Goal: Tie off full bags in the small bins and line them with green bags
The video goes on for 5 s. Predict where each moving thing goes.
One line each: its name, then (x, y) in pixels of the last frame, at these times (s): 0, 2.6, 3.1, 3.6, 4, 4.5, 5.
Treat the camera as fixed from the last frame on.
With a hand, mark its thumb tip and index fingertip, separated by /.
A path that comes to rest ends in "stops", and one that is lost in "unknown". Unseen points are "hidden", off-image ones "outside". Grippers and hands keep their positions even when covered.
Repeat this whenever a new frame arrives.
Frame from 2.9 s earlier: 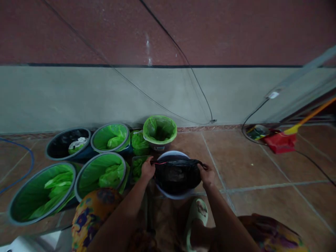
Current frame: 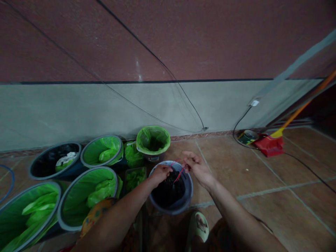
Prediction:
left hand: (172, 169)/(173, 174) (166, 171)/(169, 174) (169, 170)/(170, 173) (174, 176)/(174, 173) (174, 169)/(175, 173) (174, 170)/(173, 171) (172, 175)/(172, 173)
right hand: (183, 157)/(182, 155) (182, 172)/(179, 171) (174, 166)/(176, 170) (174, 165)/(175, 169) (183, 155)/(182, 150) (175, 171)/(174, 175) (175, 176)/(175, 179)

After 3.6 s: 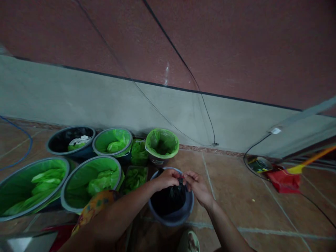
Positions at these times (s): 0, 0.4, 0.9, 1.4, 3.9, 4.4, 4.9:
black trash bag with red drawstring: (170, 198) (170, 197) (170, 199) (170, 199) (170, 198) (154, 157) (132, 136)
left hand: (179, 185)/(179, 182) (180, 178)/(180, 183) (180, 179)/(179, 180) (177, 184)/(177, 182) (177, 177)/(179, 181) (135, 149)/(134, 140) (137, 153)/(130, 145)
right hand: (183, 174)/(182, 179) (194, 166)/(192, 161) (181, 180)/(178, 184) (179, 186)/(179, 189) (177, 186)/(176, 182) unknown

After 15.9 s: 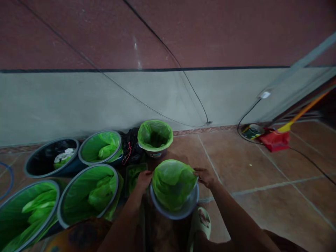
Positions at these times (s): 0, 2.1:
left hand: (152, 175)/(153, 174) (168, 202)/(166, 202)
right hand: (194, 173)/(193, 170) (182, 205)/(183, 206)

